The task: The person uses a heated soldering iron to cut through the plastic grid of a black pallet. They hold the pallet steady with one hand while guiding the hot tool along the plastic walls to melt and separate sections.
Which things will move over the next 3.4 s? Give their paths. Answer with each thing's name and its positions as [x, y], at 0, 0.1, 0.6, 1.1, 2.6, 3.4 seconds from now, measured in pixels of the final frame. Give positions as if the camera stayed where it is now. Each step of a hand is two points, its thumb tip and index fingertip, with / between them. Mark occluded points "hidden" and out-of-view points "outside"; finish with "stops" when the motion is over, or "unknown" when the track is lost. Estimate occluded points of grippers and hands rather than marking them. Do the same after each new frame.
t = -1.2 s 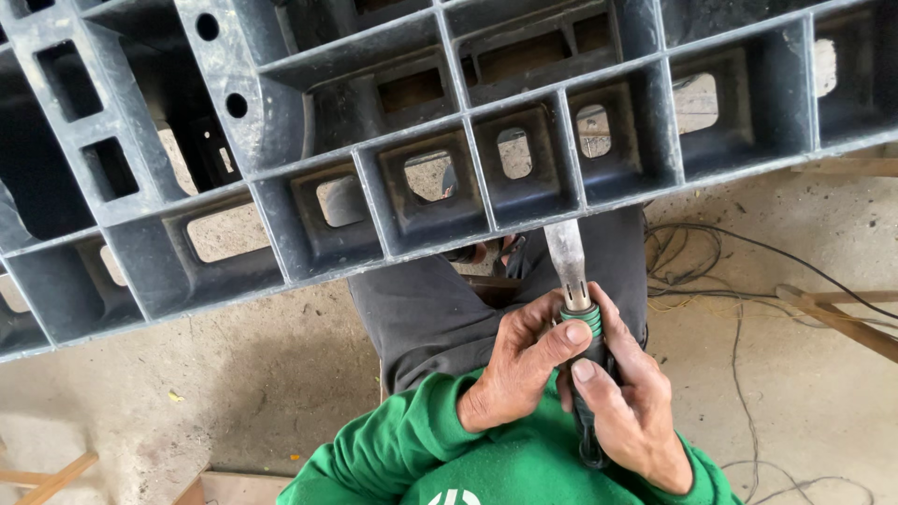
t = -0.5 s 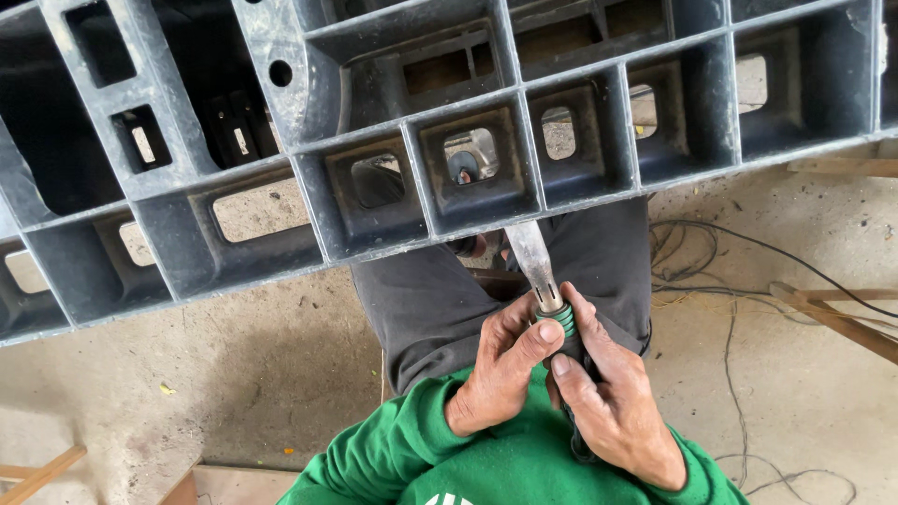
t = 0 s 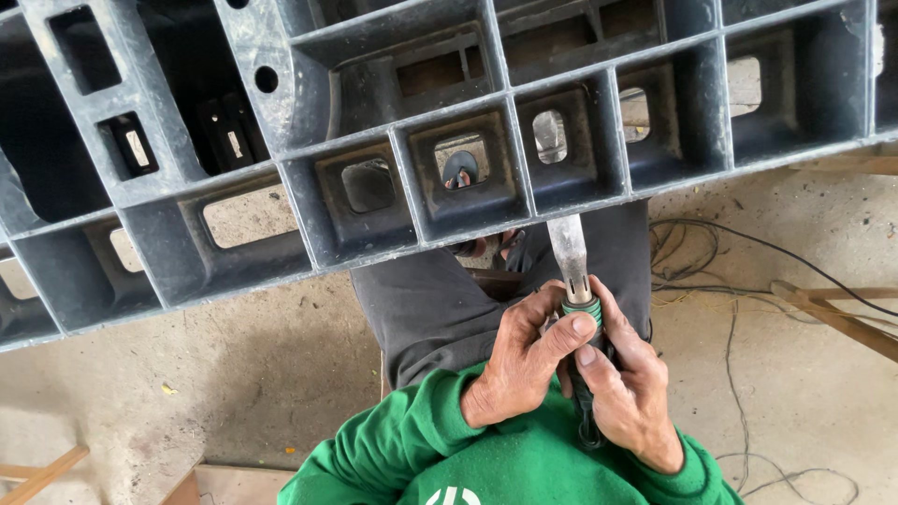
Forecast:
soldering iron with green and black handle and flat blade: [581, 311] [579, 311] [566, 315] [554, 321] [554, 330] [599, 311]
left hand: [585, 316]/[591, 321] [580, 317]/[590, 320] [566, 322]/[580, 319] [551, 331]/[571, 324] [551, 340]/[572, 329] [604, 322]/[610, 316]
right hand: [585, 346]/[592, 283] [584, 346]/[592, 284] [573, 353]/[584, 287] [562, 364]/[571, 295] [558, 401]/[583, 307] [593, 359]/[613, 287]

